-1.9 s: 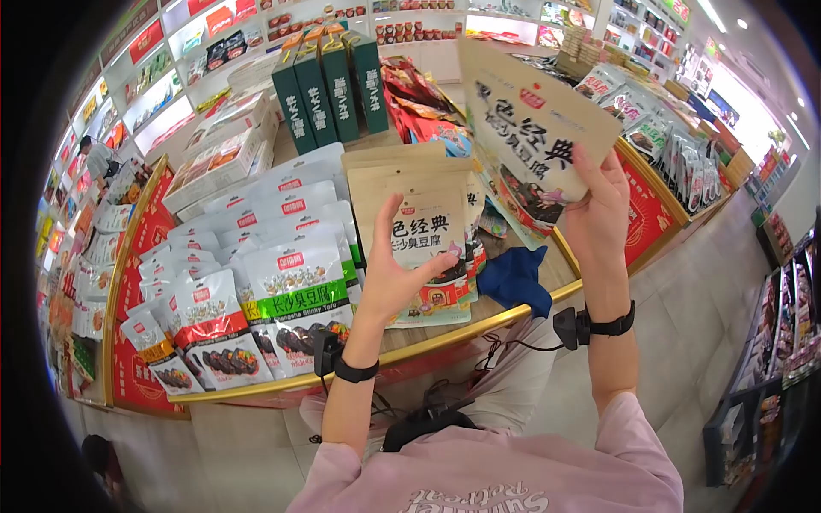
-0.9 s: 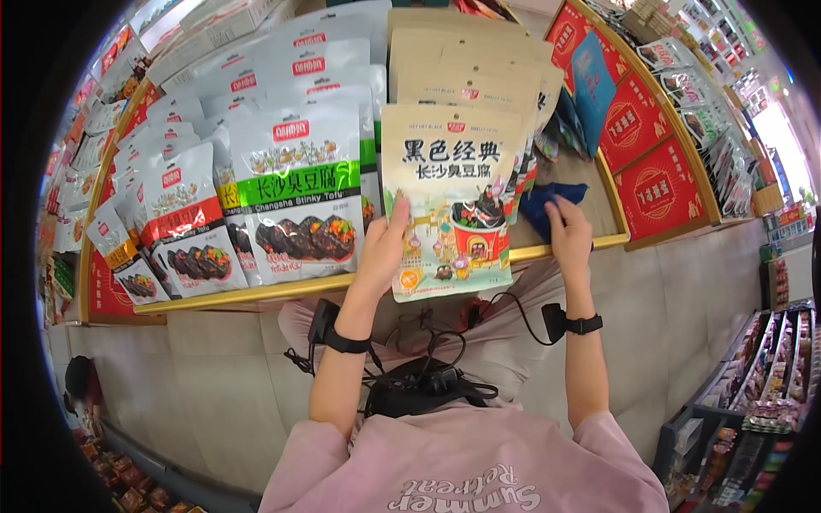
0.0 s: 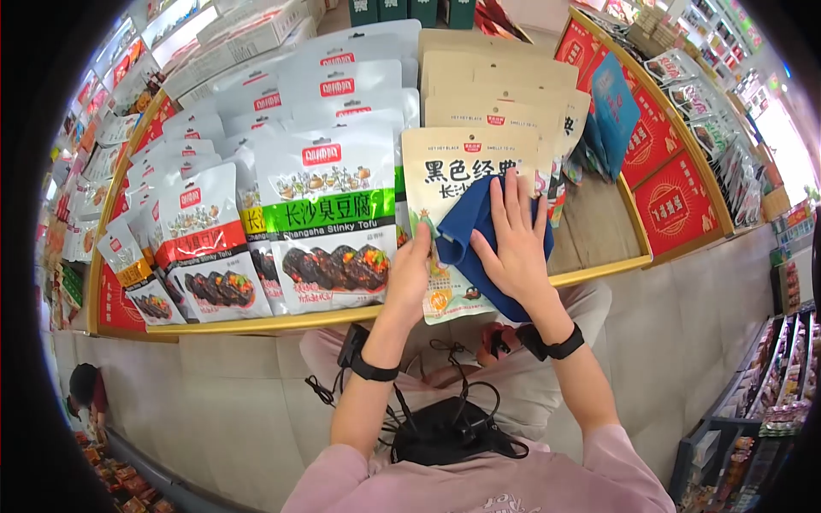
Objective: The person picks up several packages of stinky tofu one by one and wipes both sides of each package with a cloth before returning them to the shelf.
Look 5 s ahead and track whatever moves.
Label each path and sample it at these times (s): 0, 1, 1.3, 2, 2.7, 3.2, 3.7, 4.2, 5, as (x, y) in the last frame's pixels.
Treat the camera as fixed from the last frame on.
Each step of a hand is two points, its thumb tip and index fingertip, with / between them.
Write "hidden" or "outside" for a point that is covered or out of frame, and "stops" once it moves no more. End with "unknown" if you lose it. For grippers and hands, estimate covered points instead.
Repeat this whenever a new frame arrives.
beige stinky tofu package: (464, 205) (515, 187) (529, 177) (513, 192) (515, 177) (497, 194) (514, 181) (521, 186) (517, 187)
dark blue cloth: (494, 244) (500, 247) (509, 244) (493, 271) (498, 199) (538, 162) (521, 229) (493, 243) (534, 243)
left hand: (419, 224)/(446, 232) (423, 228)/(443, 220) (454, 249)/(459, 234) (443, 226)/(464, 214) (469, 255)/(470, 243) (473, 266)/(466, 265) (474, 267)/(472, 261) (458, 270)/(458, 267) (470, 267)/(474, 257)
right hand: (474, 227)/(500, 176) (457, 277)/(474, 228) (475, 265)/(489, 218) (451, 292)/(463, 256) (469, 218)/(455, 171) (510, 156)/(523, 113) (497, 256)/(518, 207) (466, 275)/(457, 227) (503, 252)/(546, 217)

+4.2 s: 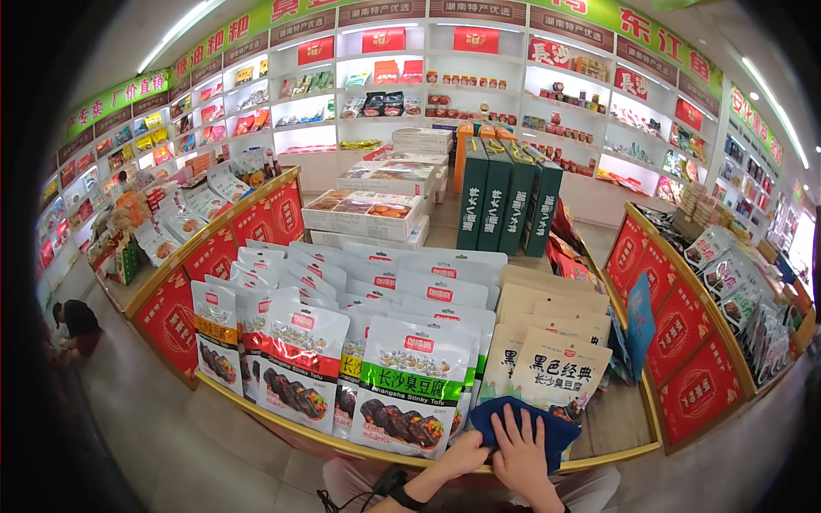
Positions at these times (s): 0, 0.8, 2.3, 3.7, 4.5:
beige stinky tofu package: (554, 391) (551, 392) (538, 397) (528, 407) (524, 405)
dark blue cloth: (523, 431) (555, 434) (574, 364) (566, 454) (499, 454)
left hand: (491, 447)/(491, 445) (502, 447)/(507, 440) (501, 447)/(496, 437) (528, 494)/(545, 477) (489, 481)/(496, 450)
right hand: (498, 450)/(500, 416) (529, 439)/(568, 415) (551, 376)/(569, 343) (544, 466)/(539, 443) (481, 471)/(492, 441)

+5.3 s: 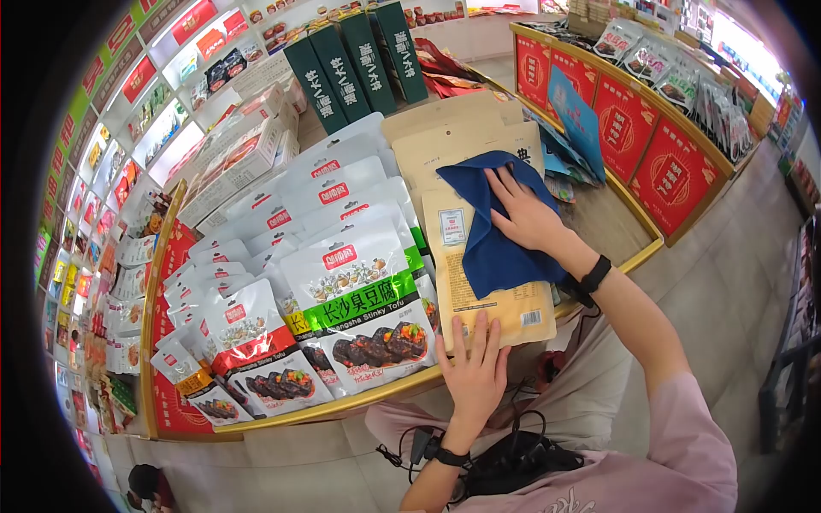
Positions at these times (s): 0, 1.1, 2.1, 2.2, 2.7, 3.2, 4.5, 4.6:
dark blue cloth: (503, 224) (491, 297) (495, 298) (499, 304) (511, 326) (548, 310) (522, 308) (528, 294)
left hand: (505, 350)/(494, 321) (505, 370)/(492, 350) (499, 379)/(507, 348) (501, 382)/(507, 356) (490, 385)/(482, 370) (490, 377)/(491, 350) stops
right hand: (493, 213)/(492, 170) (474, 327)/(452, 300) (467, 344)/(455, 317) (473, 353)/(464, 334) (509, 369)/(505, 356) (558, 314)/(552, 306) (517, 350)/(502, 326) (525, 315)/(516, 283)

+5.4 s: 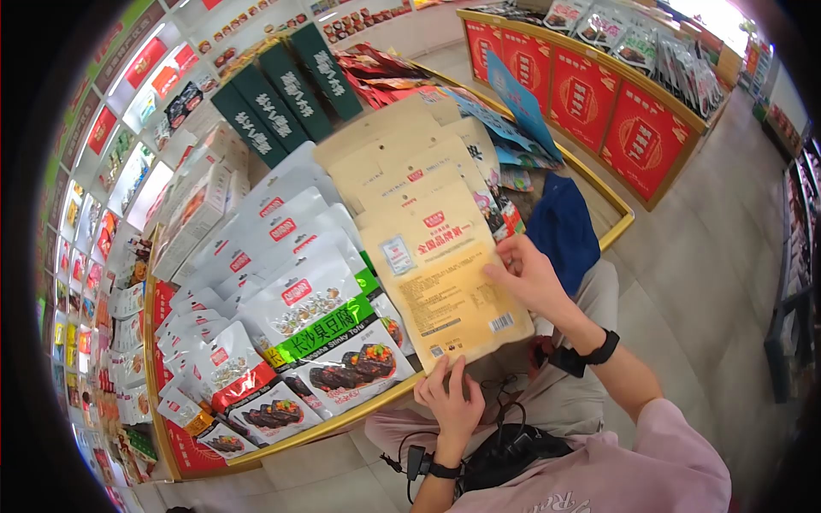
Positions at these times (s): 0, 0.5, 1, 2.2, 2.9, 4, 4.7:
beige stinky tofu package: (446, 280) (455, 298) (603, 250) (617, 278) outside (426, 170) (393, 165)
bunch of beige stinky tofu packages: (423, 180) (423, 180) (423, 180) (445, 254) (449, 259) (466, 272) (465, 275)
left hand: (466, 381)/(455, 358) (457, 372)/(444, 348) (477, 241)/(455, 229) (415, 165)/(411, 160) (423, 194)/(424, 196) (437, 236)/(434, 240) (433, 233)/(374, 166)
right hand: (490, 270)/(496, 256) (505, 305)/(492, 260) (626, 273)/(612, 252) (631, 298)/(629, 267) (510, 40)/(508, 28) (465, 177)/(464, 176) (467, 163)/(460, 171)

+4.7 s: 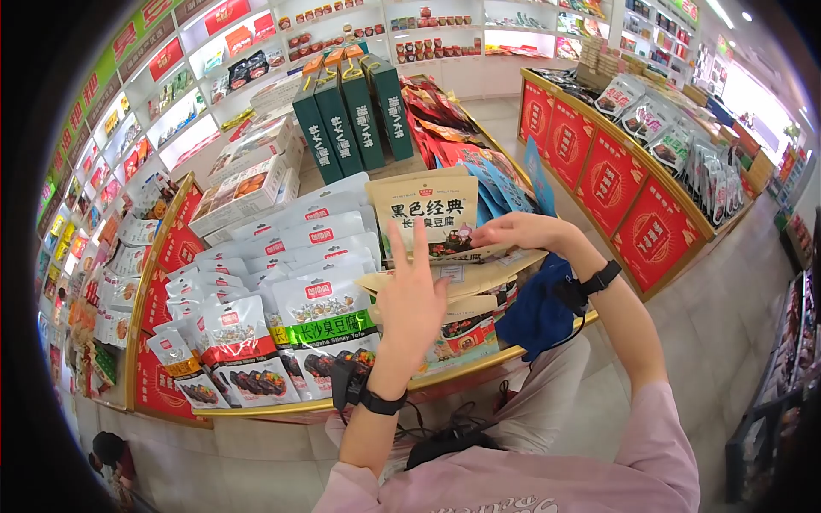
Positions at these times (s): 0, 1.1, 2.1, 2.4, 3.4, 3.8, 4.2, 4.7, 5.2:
dark blue cloth: (541, 312) (541, 312) (529, 307) (528, 312) (424, 320) (459, 333) (429, 381) (432, 341) (465, 350)
beige stinky tofu package: hidden (540, 186) (450, 328) (449, 328) (439, 334) (441, 344) (439, 370) (445, 370) (457, 375)
bunch of beige stinky tofu packages: (457, 318) (453, 331) (421, 258) stops
left hand: (442, 282)/(416, 222) (424, 288)/(455, 252) (401, 326)/(423, 324) (396, 325)/(423, 323) (400, 332)/(421, 333) (409, 333)/(427, 334) (389, 327)/(419, 328) (396, 328)/(417, 326) (424, 339)/(434, 333)
right hand: (483, 235)/(477, 236) (612, 195)/(592, 199) (537, 316)/(540, 311) (538, 310)/(540, 308) (406, 319)/(409, 283) (449, 330)/(468, 294) (418, 403)/(410, 370) (416, 345)/(420, 307) (456, 353)/(469, 320)

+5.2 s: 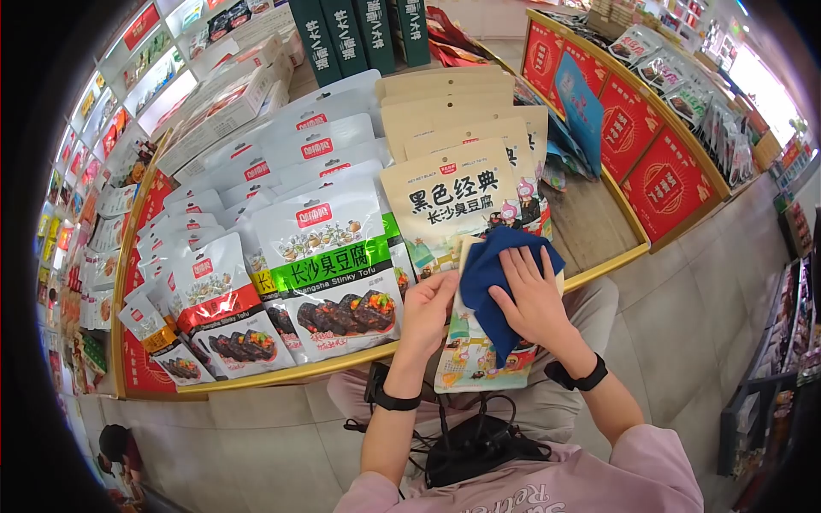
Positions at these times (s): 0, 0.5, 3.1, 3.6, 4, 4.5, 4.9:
dark blue cloth: (508, 287) (519, 289) hidden hidden hidden (525, 256) (481, 285)
left hand: (453, 275)/(464, 268) (472, 292)/(473, 284) unknown
right hand: (493, 292)/(506, 251) (497, 303)/(514, 267) unknown

